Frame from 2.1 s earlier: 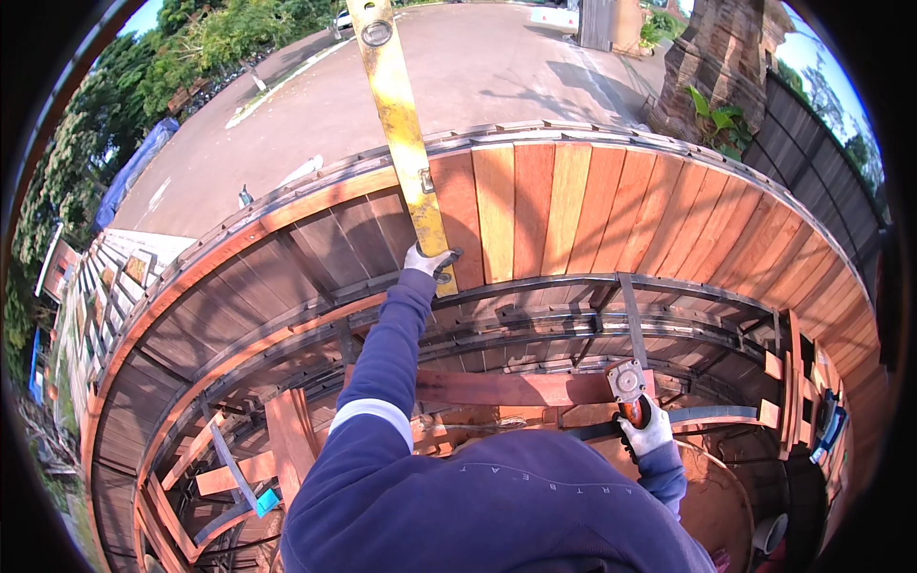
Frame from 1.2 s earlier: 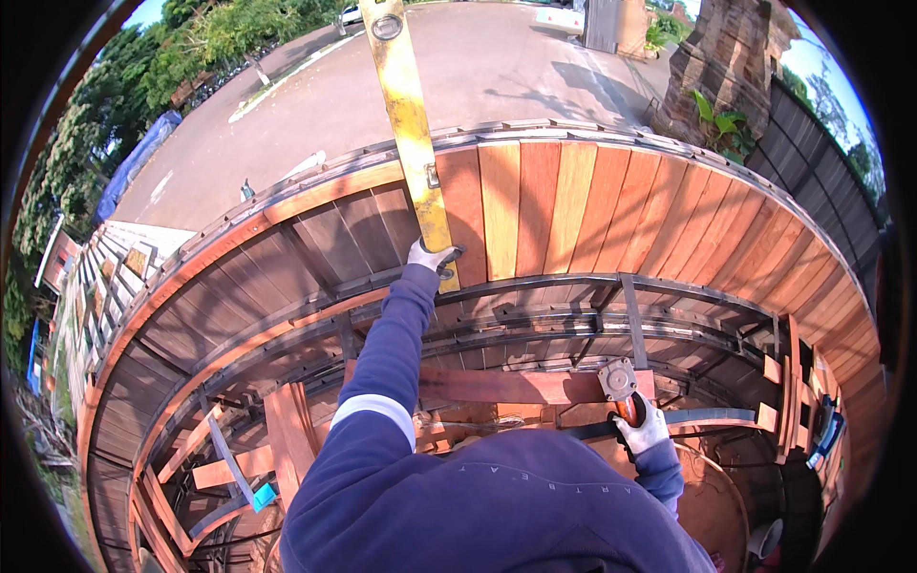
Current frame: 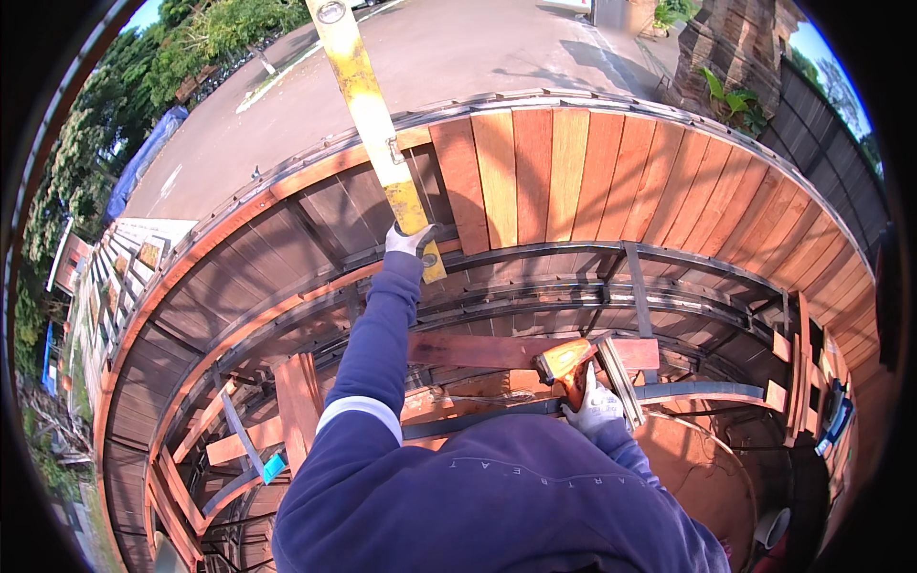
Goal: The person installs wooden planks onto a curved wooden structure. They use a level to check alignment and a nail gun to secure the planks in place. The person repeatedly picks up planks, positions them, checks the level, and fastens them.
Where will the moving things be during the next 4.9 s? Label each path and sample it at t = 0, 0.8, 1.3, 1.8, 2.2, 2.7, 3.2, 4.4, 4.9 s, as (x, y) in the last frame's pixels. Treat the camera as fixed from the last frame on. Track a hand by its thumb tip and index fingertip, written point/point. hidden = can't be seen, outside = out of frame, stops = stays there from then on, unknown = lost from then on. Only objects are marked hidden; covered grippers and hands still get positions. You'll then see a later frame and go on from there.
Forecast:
yellow spirit level: (381, 143) (152, 454) (154, 437) (170, 393) (160, 398) (140, 304) stops
orange nail gun: (576, 368) (579, 379) (595, 375) stops
reddish wooden plank: (304, 405) (304, 405) (304, 405) (304, 405) (304, 405) (324, 419) (321, 413) (357, 316) (324, 357)
left hand: (433, 227)/(422, 219) (243, 469)/(214, 469) (225, 449)/(204, 446) (222, 405)/(202, 399) (223, 420)/(203, 420) (325, 454)/(313, 438) (323, 457)/(305, 437) (490, 243)/(473, 234) (493, 243)/(477, 241)
right hand: (562, 411)/(591, 363) (575, 366)/(590, 323) (392, 446)/(388, 407) (387, 461)/(389, 430) (347, 464)/(353, 415) (332, 462)/(335, 408) (340, 460)/(336, 420) (434, 384)/(432, 304) (428, 391)/(411, 330)

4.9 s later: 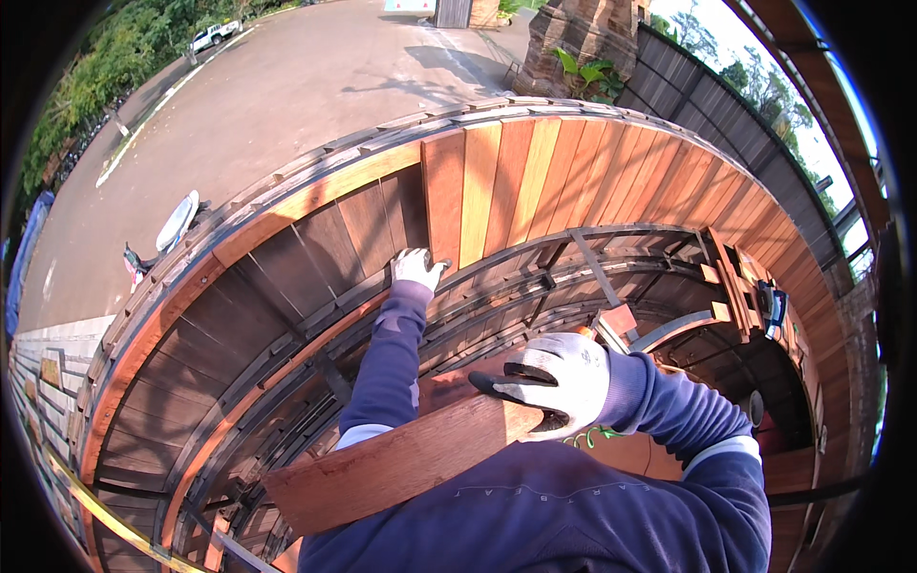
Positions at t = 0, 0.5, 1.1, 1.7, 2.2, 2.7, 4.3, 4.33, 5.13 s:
yellow spirit level: (115, 524) (115, 524) (115, 524) (115, 524) (115, 524) (115, 524) (137, 543) (132, 521) (384, 138)
reddish wooden plank: (401, 461) (415, 327) (462, 271) (439, 319) (502, 364) (564, 366) (631, 289) (634, 288) (625, 289)
left hand: (449, 263)/(428, 265) (437, 258)/(421, 261) (437, 256)/(418, 258) (433, 258)/(418, 253) (437, 263)/(417, 269) (431, 261)/(410, 263) (170, 504)/(144, 468) (182, 478)/(156, 444) (406, 206)/(391, 195)
right hand: (530, 431)/(497, 382) (518, 373)/(507, 291) (517, 357)/(534, 285) (507, 378)/(509, 302) (559, 434)/(565, 362) (586, 444)/(599, 390) (617, 344)/(614, 325) stops

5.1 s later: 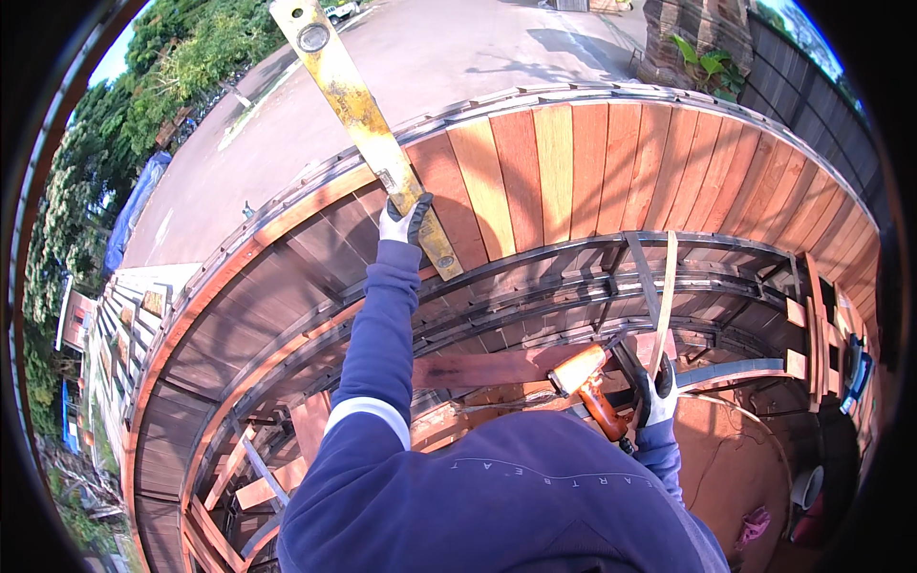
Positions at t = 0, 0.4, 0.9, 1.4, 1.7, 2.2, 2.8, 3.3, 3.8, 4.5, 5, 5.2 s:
yellow spirit level: (377, 146) (383, 143) (383, 135) (391, 130) (395, 133) (396, 132) (397, 130) (391, 135) (393, 138) stops
left hand: (426, 200)/(416, 189) (439, 205)/(427, 197) (445, 211)/(434, 204) (463, 246)/(453, 237) stops
right hand: (640, 373)/(654, 351) (643, 367)/(658, 345) (649, 363)/(658, 346) stops

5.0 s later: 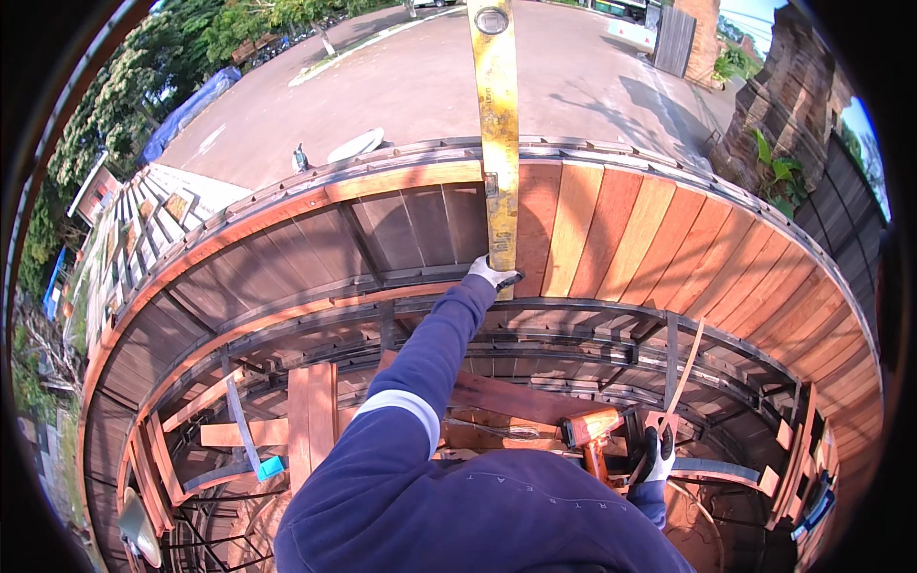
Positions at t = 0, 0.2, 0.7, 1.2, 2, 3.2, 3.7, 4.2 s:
yellow spirit level: (500, 146) (497, 146) (497, 145) (493, 144) (495, 146) (472, 142) (326, 268) (228, 344)
reddish wooden plank: (681, 384) (680, 384) (672, 376) (667, 375) (669, 385) (634, 341) (441, 377) (365, 432)
left hand: (517, 273)/(508, 260) (517, 273)/(509, 260) (516, 275)/(509, 263) (514, 274)/(508, 263) (514, 273)/(507, 261) (503, 247)/(474, 225) (397, 387)/(414, 350) (344, 438)/(325, 392)
right hand: (652, 431)/(659, 421) (649, 433)/(658, 421) (640, 432)/(658, 412) (632, 437)/(657, 415) (631, 443)/(659, 424) (604, 419)/(643, 382) (492, 463)/(510, 391) (566, 459)/(600, 417)

